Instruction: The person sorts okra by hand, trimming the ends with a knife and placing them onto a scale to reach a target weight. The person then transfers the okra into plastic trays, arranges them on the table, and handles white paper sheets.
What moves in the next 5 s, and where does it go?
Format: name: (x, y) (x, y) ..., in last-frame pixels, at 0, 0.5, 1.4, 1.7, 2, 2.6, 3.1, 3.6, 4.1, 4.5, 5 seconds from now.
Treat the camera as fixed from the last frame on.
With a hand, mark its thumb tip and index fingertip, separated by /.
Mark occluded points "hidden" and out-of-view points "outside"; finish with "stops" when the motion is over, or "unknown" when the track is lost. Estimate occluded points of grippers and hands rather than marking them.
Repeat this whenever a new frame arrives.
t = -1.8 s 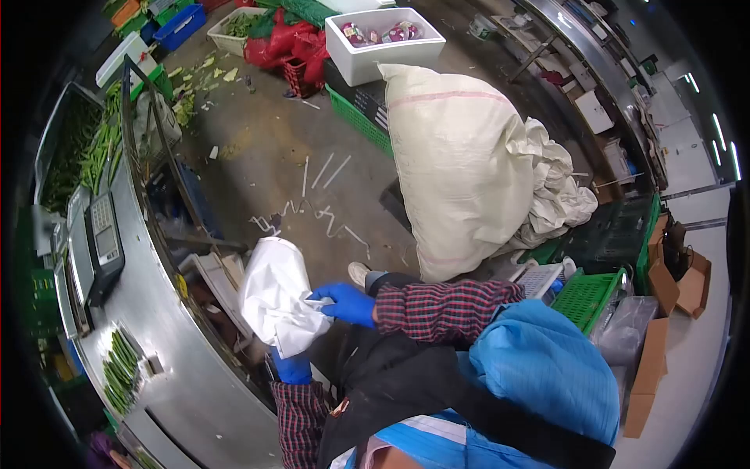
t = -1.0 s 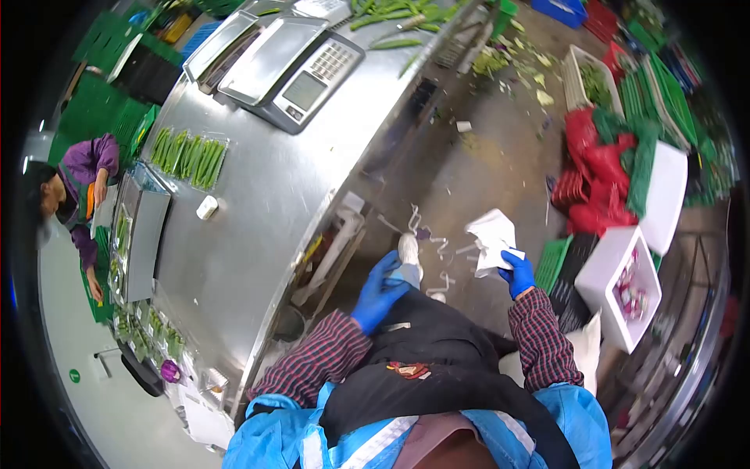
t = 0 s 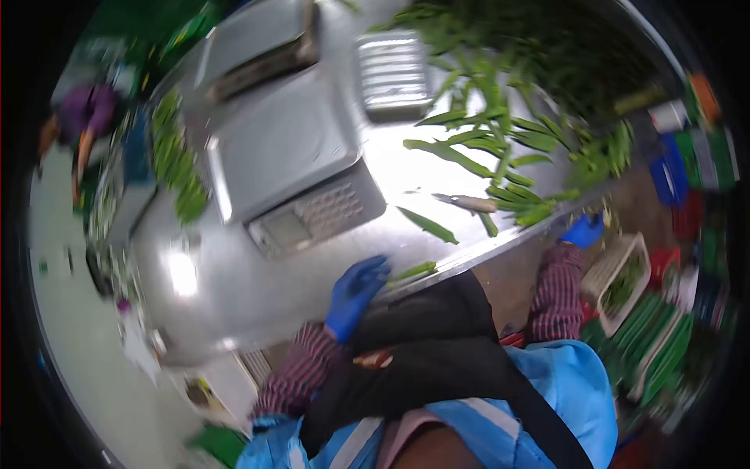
clear plastic tray: (393, 70) (385, 64) (279, 167) (277, 154) stops
bunch of green okra: hidden hidden hidden hidden hidden outside (502, 54) (493, 48) (519, 77) (525, 61) (508, 63)
left hand: (381, 281)/(381, 259) (329, 281)/(324, 260) (308, 236)/(309, 216) (379, 185)/(380, 163) (471, 49)/(462, 38) outside (513, 74)/(508, 70) (509, 70)/(490, 57) (524, 91)/(501, 57) (536, 83)/(513, 53) (522, 85)/(507, 63)
right hand: (587, 213)/(598, 209) (399, 107)/(399, 102) (314, 144)/(292, 140) (487, 106)/(485, 81) (533, 21)/(538, 3) outside (513, 78)/(515, 54) (498, 56)/(497, 59) (511, 90)/(514, 58) (517, 76)/(527, 43) (502, 70)/(505, 52)

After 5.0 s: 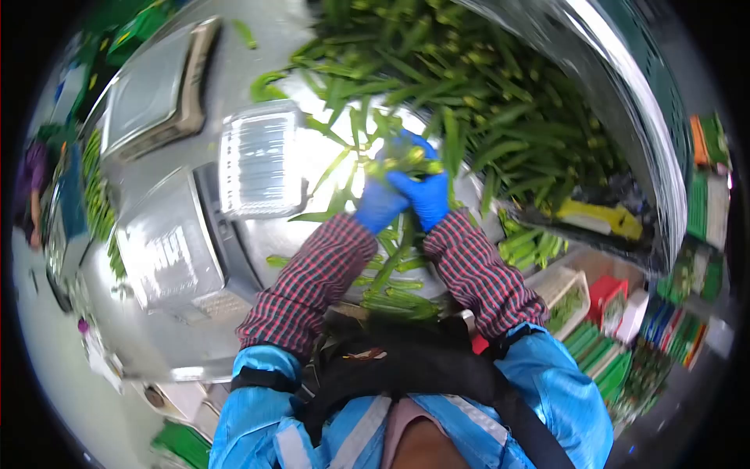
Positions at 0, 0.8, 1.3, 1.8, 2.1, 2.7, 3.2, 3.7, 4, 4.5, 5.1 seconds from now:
bunch of green okra: (404, 159) (138, 279) (138, 288) (152, 281) (163, 275) (169, 264) stops
left hand: (423, 185)/(412, 148) (149, 288)/(146, 271) (131, 286)/(106, 262) (152, 284)/(131, 263) (149, 285)/(131, 263) (141, 301)/(127, 287) (144, 330)/(134, 323) (143, 307)/(132, 302) (147, 281)/(144, 274) (145, 282)/(140, 273) (158, 309)/(152, 301)
right hand: (390, 176)/(406, 139) (139, 283)/(154, 250) (173, 244)/(173, 221) (153, 271)/(147, 253) (161, 277)/(155, 246) (330, 227)/(322, 213) (373, 229)/(372, 216) (301, 236)/(303, 219) (338, 217)/(339, 203) (386, 226)/(393, 215) (182, 314)/(174, 300)

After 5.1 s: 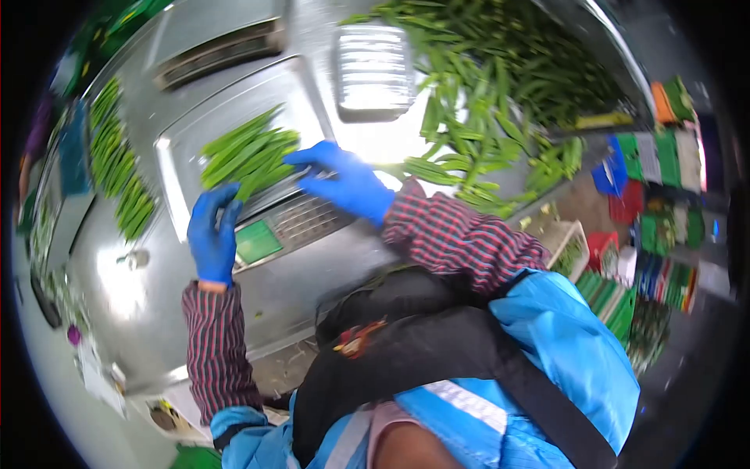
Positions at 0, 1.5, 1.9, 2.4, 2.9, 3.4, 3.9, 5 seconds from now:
green okra pod: hidden hidden hidden hidden hidden (346, 121) (252, 182) hidden
left hand: (239, 204)/(235, 189) (417, 185)/(424, 172) (426, 181)/(432, 168) (436, 182)/(442, 166) (438, 180)/(444, 167) (395, 220)/(398, 208) (243, 299)/(240, 286) (230, 166)/(234, 154)
right hand: (303, 185)/(294, 165) (494, 103)/(491, 95) (493, 82)/(502, 76) (508, 106)/(512, 96) (545, 75)/(541, 68) (366, 127)/(344, 111) (297, 155)/(286, 130) (244, 169)/(244, 143)

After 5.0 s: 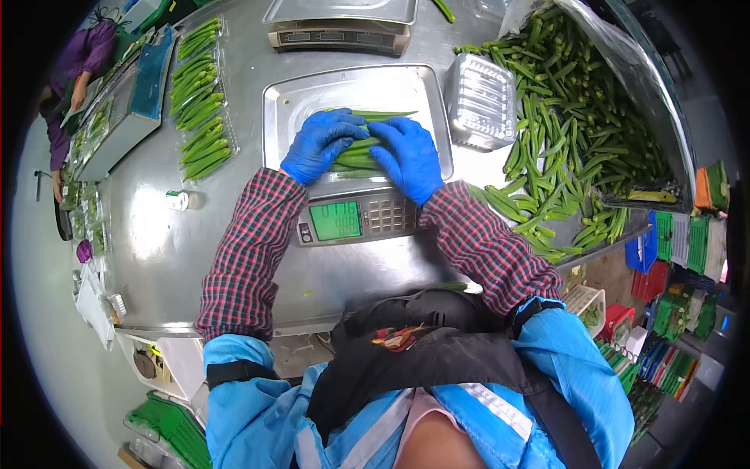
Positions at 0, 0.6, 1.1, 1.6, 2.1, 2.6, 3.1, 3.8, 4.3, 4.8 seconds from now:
green okra pod: (377, 114) (377, 114) (337, 111) (371, 56) (355, 106) (359, 84) (351, 110) (360, 108) stops
left hand: (352, 140)/(362, 131) (349, 153)/(330, 103) (332, 147)/(324, 118) (313, 138)/(325, 119) (312, 131)/(321, 116) (322, 108)/(327, 95) (329, 133)/(322, 102) (339, 142)/(344, 113) (340, 145)/(342, 114) (343, 153)/(317, 99)
right hand: (371, 148)/(376, 124) (396, 104)/(393, 91) (346, 106)/(344, 96) (375, 57)/(367, 45) (374, 91)/(363, 82) (374, 73)/(365, 40) (370, 104)/(364, 88) (392, 105)/(386, 98) (392, 102)/(386, 96) (397, 98)/(396, 78)

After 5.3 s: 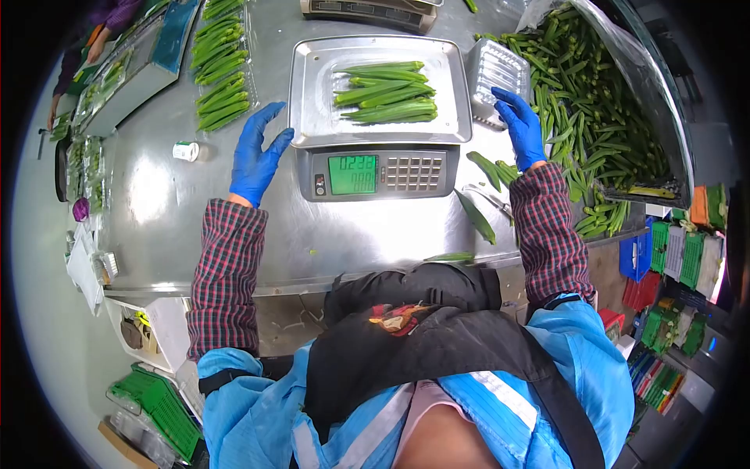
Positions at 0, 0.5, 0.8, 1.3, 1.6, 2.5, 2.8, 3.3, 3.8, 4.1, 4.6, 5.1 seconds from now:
clear plastic tray: (384, 94) (386, 93) (339, 70) (224, 101) stops
clear plastic tray: (500, 77) (500, 77) (500, 77) (500, 77) (500, 77) (498, 78) (498, 76) (393, 86) (361, 88) stops
bunch of green okra: (386, 94) (387, 93) (342, 69) (224, 101) stops
bunch of green okra: hidden hidden hidden hidden hidden hidden hidden hidden hidden (568, 141) (551, 143) (587, 142)
green okra pod: (382, 68) (384, 70) (341, 44) hidden hidden hidden hidden hidden hidden hidden hidden hidden
left hand: (291, 134)/(281, 106) (330, 90)/(318, 72) (287, 69)/(281, 58) (185, 89)/(185, 91) (193, 90)/(186, 77) (461, 100)/(461, 83) (453, 116)/(461, 101) (399, 106)/(409, 96) (467, 128)/(479, 104) (530, 153)/(536, 136) (535, 152)/(524, 124) (555, 130)/(548, 130)
right hand: (499, 104)/(495, 91) (451, 89)/(445, 87) (399, 57)/(397, 51) (250, 72)/(258, 62) (360, 30)/(360, 9) (498, 116)/(507, 116) (517, 106)/(517, 103) (454, 109)/(448, 94) (554, 153)/(558, 138) (584, 175)/(589, 163) (553, 162)/(570, 143) (582, 143)/(584, 133)

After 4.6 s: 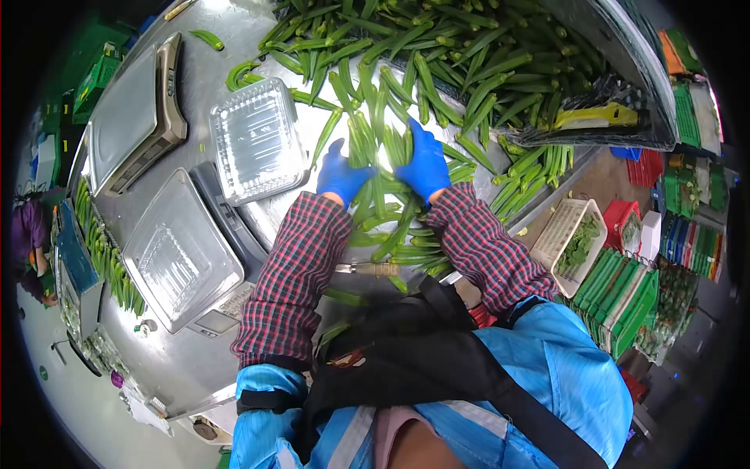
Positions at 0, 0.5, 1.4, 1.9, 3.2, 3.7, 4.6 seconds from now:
bunch of green okra: (382, 143) (430, 110) (378, 90) (384, 117) (160, 282) (160, 282) (164, 276)
left hand: (368, 169)/(338, 141) (357, 141)/(355, 140) (376, 114)/(347, 77) (402, 142)/(372, 83) (180, 357)/(173, 332) (141, 335)/(132, 324) (167, 315)/(151, 300)
right hand: (397, 168)/(413, 120) (417, 122)/(423, 95) (376, 121)/(386, 72) (373, 136)/(380, 83) (139, 282)/(123, 257) (200, 243)/(191, 223) (149, 234)/(145, 230)

